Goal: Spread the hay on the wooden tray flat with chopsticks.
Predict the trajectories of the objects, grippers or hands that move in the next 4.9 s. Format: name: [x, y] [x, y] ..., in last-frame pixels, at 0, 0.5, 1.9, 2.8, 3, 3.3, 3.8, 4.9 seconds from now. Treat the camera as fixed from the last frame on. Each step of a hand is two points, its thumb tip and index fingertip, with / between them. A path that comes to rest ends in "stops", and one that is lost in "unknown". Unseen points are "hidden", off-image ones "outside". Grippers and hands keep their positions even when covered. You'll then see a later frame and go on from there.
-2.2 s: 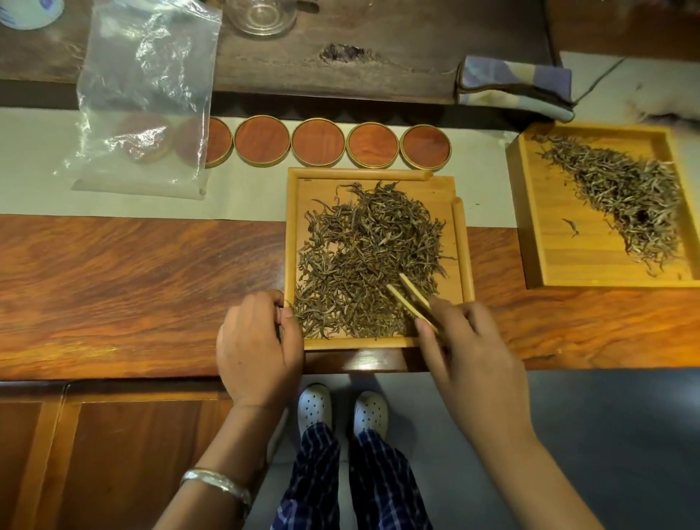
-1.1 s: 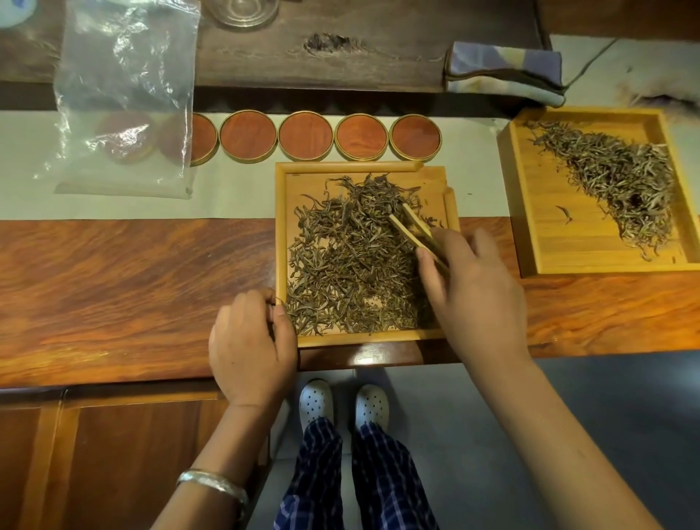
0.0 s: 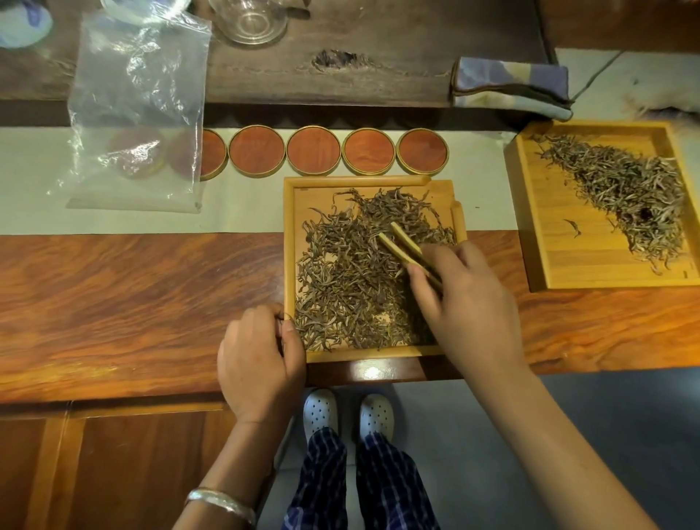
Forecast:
bamboo chopstick tongs: [418, 260] [427, 253] [358, 275] [358, 235] [350, 229] [345, 288] [428, 276] [360, 281]
pile of dried hay-like tea leaves: [369, 271] [371, 271] [365, 255] [344, 260] [340, 262] [369, 249] [372, 263] [369, 256]
right hand: [415, 265]/[425, 248] [424, 255]/[436, 244] [351, 275]/[365, 266] [352, 234]/[367, 223] [345, 229]/[361, 220] [343, 293]/[357, 287] [426, 282]/[436, 274] [357, 286]/[369, 273]

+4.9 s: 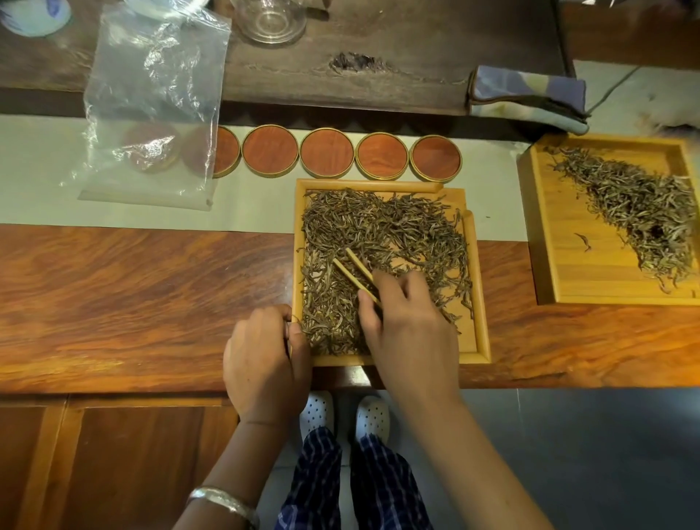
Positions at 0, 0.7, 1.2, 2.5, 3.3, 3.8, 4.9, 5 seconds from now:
bamboo chopstick tongs: [370, 287] [445, 313] [469, 335] [397, 315] [438, 281] [460, 252] [423, 280] [429, 264]
right hand: [367, 292]/[379, 280] [441, 333]/[451, 315] [465, 352]/[475, 336] [395, 319]/[404, 308] [432, 285]/[443, 275] [455, 255]/[467, 246] [418, 286]/[429, 274] [428, 272]/[441, 261]

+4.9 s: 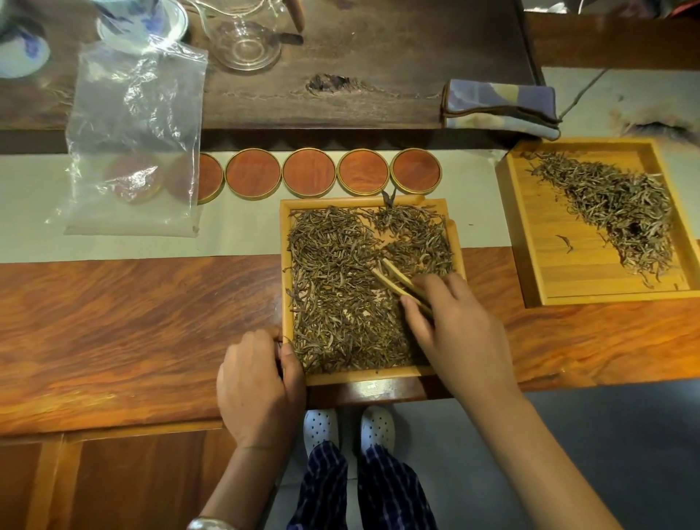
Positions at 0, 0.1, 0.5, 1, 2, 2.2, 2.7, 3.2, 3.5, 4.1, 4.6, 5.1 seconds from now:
bamboo chopstick tongs: [409, 292] [415, 276] [404, 251] [396, 248] [380, 262] [366, 262] [381, 260] [424, 226] [420, 277] [387, 332] [458, 327] [455, 272]
right hand: [405, 298]/[415, 286] [413, 284]/[426, 272] [402, 249]/[413, 242] [393, 246]/[405, 238] [375, 262]/[387, 251] [363, 263]/[376, 254] [376, 265]/[389, 258] [420, 224]/[433, 216] [419, 282]/[427, 270] [385, 344]/[390, 329] [460, 342]/[468, 324] [450, 271]/[463, 260]

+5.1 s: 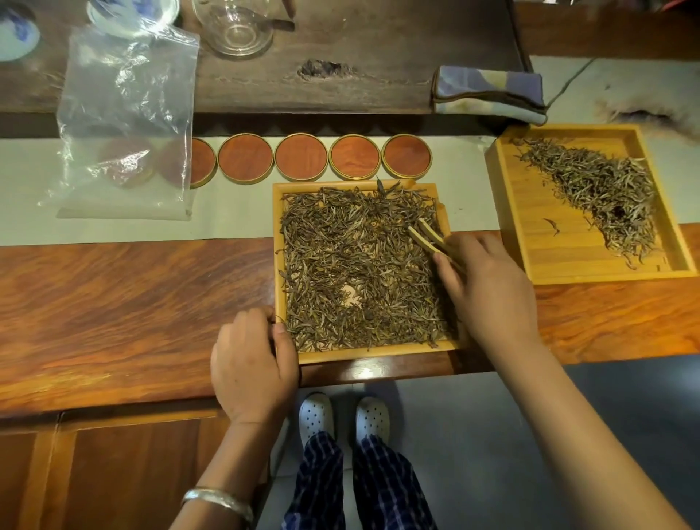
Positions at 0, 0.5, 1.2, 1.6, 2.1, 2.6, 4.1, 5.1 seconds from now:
bamboo chopstick tongs: [444, 252] [413, 255] [366, 301] [373, 304] [360, 282] [349, 270] [377, 100] [364, 82]
left hand: [276, 326]/[273, 331] [277, 325]/[275, 332] [278, 326]/[273, 332] [278, 326]/[273, 332] [276, 324]/[275, 329] [277, 324]/[275, 327] [280, 321]/[278, 306] [271, 290]/[280, 284]
right hand: [439, 251]/[452, 241] [406, 258]/[416, 244] [361, 307]/[366, 288] [369, 313]/[375, 296] [355, 289]/[366, 274] [346, 276]/[357, 263] [374, 102]/[378, 95] [484, 248]/[482, 252]

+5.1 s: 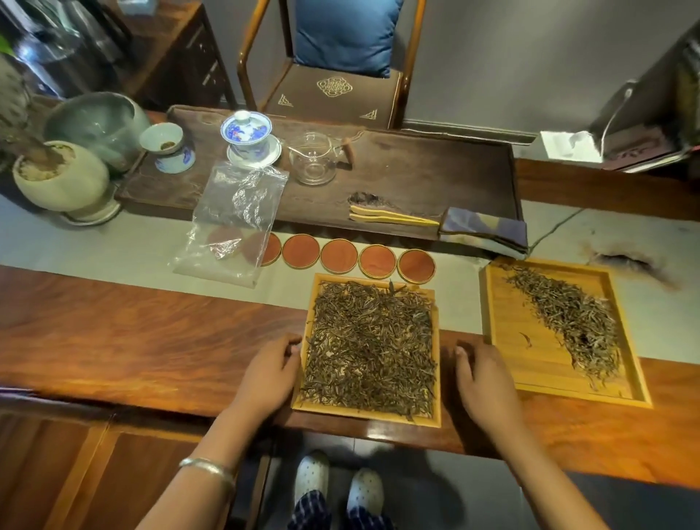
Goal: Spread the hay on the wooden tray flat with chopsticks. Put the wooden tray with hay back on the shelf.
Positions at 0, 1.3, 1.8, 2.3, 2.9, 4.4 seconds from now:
shallow square wooden tray: [371, 349] [234, 248] outside hidden hidden hidden
pile of dried hay-like tea leaves: [370, 349] [234, 250] outside hidden hidden hidden
left hand: [298, 350]/[305, 347] [123, 288]/[135, 264] outside unknown
right hand: [459, 349]/[460, 351] [333, 235]/[322, 235] outside outside unknown

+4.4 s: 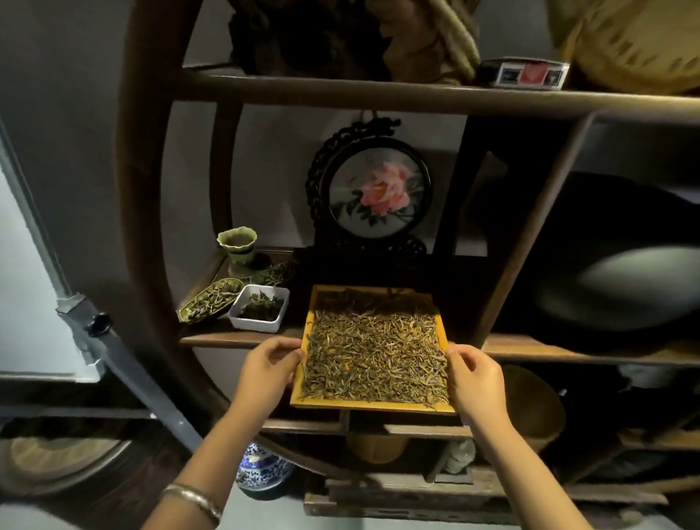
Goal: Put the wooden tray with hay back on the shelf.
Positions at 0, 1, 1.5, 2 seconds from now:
shallow square wooden tray: [373, 345] [376, 331] [377, 329] [380, 313]
pile of dried hay-like tea leaves: [373, 349] [375, 334] [377, 332] [380, 316]
left hand: [299, 354]/[303, 348] [306, 330]/[314, 324] [319, 394]/[311, 365] [327, 367]/[319, 350]
right hand: [448, 346]/[437, 349] [453, 338]/[441, 337] [432, 399]/[444, 370] [432, 373]/[443, 351]

